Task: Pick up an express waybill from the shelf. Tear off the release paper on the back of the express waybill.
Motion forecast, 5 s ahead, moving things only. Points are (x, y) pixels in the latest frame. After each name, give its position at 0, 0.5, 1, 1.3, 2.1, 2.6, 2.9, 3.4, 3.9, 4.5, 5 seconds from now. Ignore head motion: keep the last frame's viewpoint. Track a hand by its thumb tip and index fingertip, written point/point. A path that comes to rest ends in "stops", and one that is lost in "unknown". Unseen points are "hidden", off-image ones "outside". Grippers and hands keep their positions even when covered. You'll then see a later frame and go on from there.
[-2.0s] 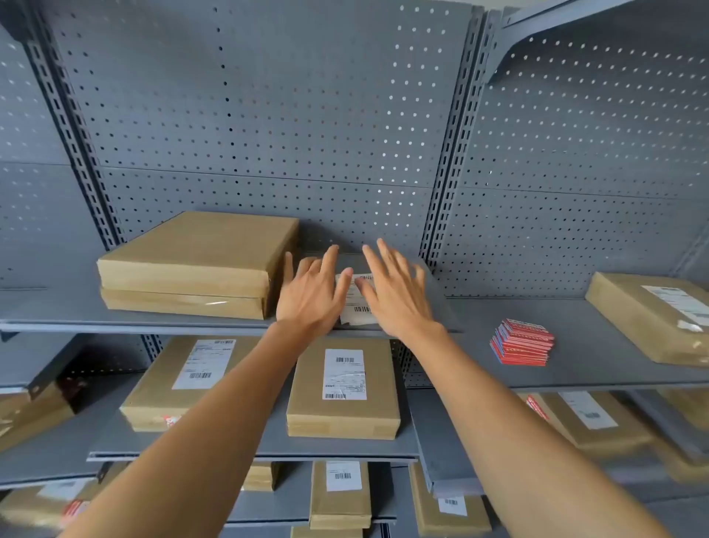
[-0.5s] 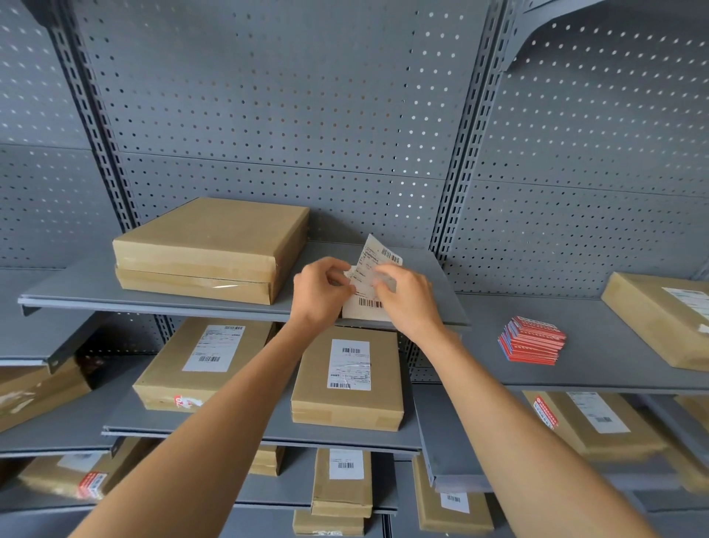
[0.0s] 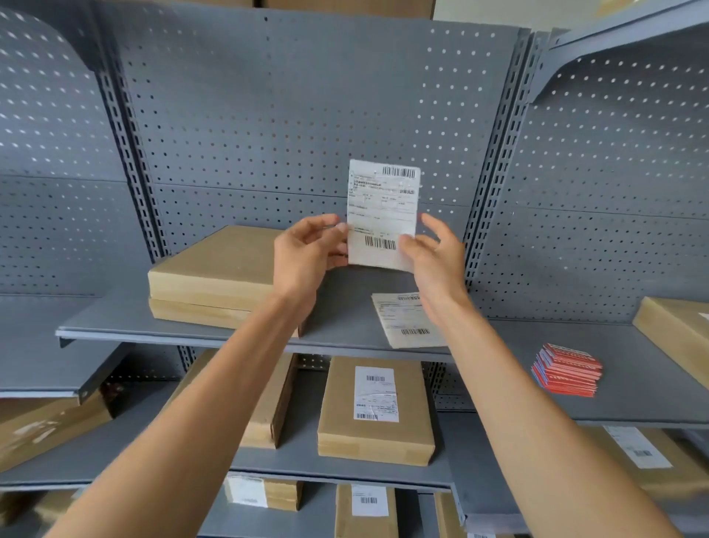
white printed express waybill: (382, 215) (316, 169) (276, 155) (273, 213) (255, 217) (250, 194) (251, 190) (256, 182) (255, 173) (269, 184) (240, 195)
translucent white release paper: hidden hidden hidden hidden hidden hidden (248, 206) (243, 208) (202, 211) (139, 289) (152, 264)
left hand: (342, 230)/(339, 225) (261, 204)/(263, 214) (246, 191)/(252, 198) (249, 196)/(256, 201) (240, 204)/(250, 214) (240, 205)/(247, 212) (231, 206)/(232, 213) (202, 215)/(205, 223) (145, 221)/(147, 227) (114, 286)/(123, 282) (137, 240)/(147, 248)
right hand: (404, 243)/(421, 216) (332, 198)/(352, 176) (305, 184)/(317, 162) (272, 177)/(278, 167) (261, 197)/(251, 202) (256, 198)/(247, 202) (274, 181)/(263, 187) (292, 166)/(282, 173) (305, 148)/(295, 156) (294, 152)/(285, 162) (269, 161)/(266, 173)

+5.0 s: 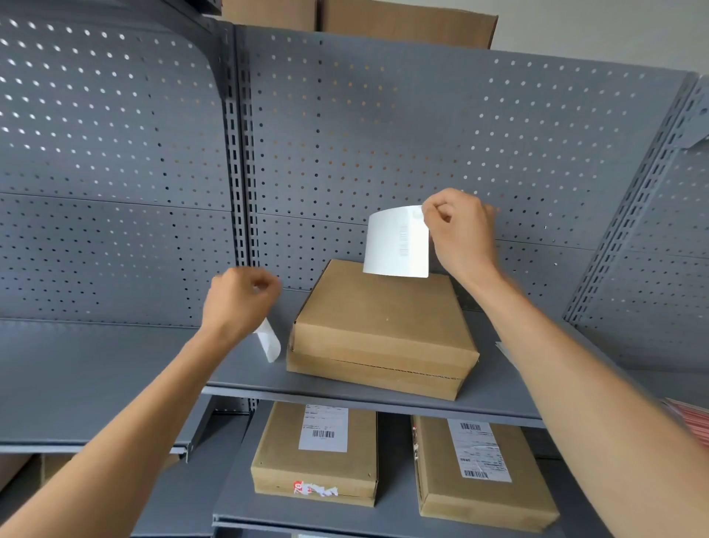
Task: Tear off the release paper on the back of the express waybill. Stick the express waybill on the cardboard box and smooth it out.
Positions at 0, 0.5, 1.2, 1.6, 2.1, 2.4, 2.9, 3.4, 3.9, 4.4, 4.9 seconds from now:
white printed express waybill: (398, 242) (402, 250) (402, 225) (385, 253) (385, 289) (384, 296) (385, 298) (385, 301) (384, 310) stops
left hand: (271, 284)/(280, 292) (370, 202)/(372, 227) (370, 207)/(376, 212) (352, 232)/(356, 244) (356, 266)/(351, 278) (356, 271)/(351, 279) (353, 278)/(349, 285) (353, 274)/(347, 274) (374, 267)/(348, 257) (353, 267)/(346, 261) (383, 275)/(354, 277)
right hand: (435, 206)/(426, 218) (417, 221)/(416, 233) (441, 227)/(433, 237) (424, 249)/(420, 263) (421, 288)/(422, 301) (420, 292)/(421, 304) (413, 297)/(430, 294) (419, 291)/(435, 286) (394, 269)/(417, 284) (418, 280)/(419, 282) (387, 273)/(414, 285)

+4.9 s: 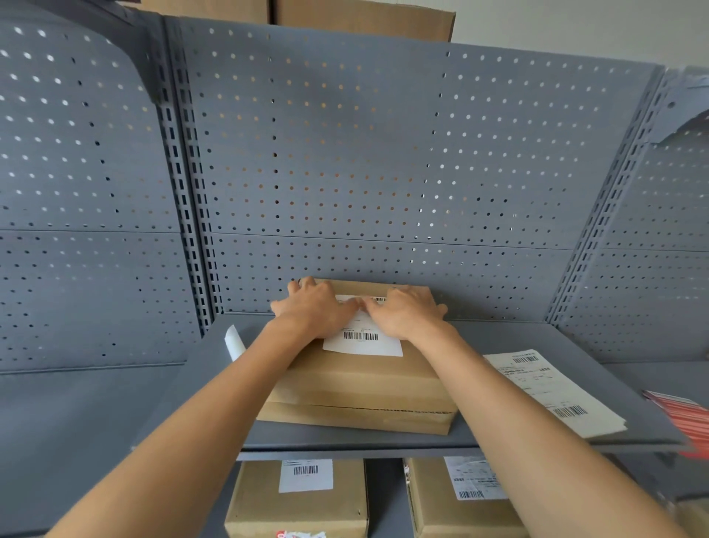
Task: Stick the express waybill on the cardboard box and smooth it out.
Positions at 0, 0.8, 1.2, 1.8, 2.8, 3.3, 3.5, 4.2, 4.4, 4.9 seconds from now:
left hand: (359, 295)/(327, 298) (327, 298)/(317, 311) (346, 312)/(317, 312) (313, 305)/(302, 328) (346, 337)/(321, 345) (324, 294)/(320, 297) (351, 292)/(350, 281) (356, 314)/(356, 302) (361, 324)/(357, 323) (355, 314)/(327, 344)
right hand: (363, 292)/(392, 300) (390, 294)/(392, 301) (358, 312)/(385, 310) (393, 309)/(402, 296) (382, 339)/(404, 308) (400, 307)/(402, 289) (369, 294)/(373, 284) (367, 310)/(366, 295) (365, 318)/(358, 305) (366, 333)/(371, 347)

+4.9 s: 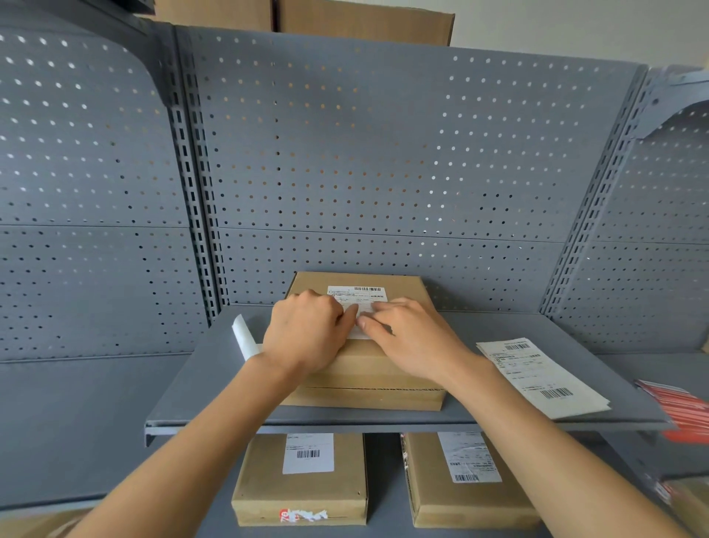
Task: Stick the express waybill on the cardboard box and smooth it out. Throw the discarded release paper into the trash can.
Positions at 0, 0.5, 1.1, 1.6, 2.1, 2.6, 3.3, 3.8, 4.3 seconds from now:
translucent white release paper: (245, 338) (245, 338) (245, 338) (237, 340) (108, 288) outside outside outside outside
left hand: (352, 300)/(326, 329) (341, 295)/(329, 304) (229, 326)/(245, 303) (228, 342)/(234, 330) (118, 306)/(109, 283) outside outside outside outside
right hand: (362, 317)/(368, 332) (348, 311)/(348, 300) (264, 286)/(273, 244) (235, 304)/(246, 288) (165, 274)/(166, 271) outside outside outside outside

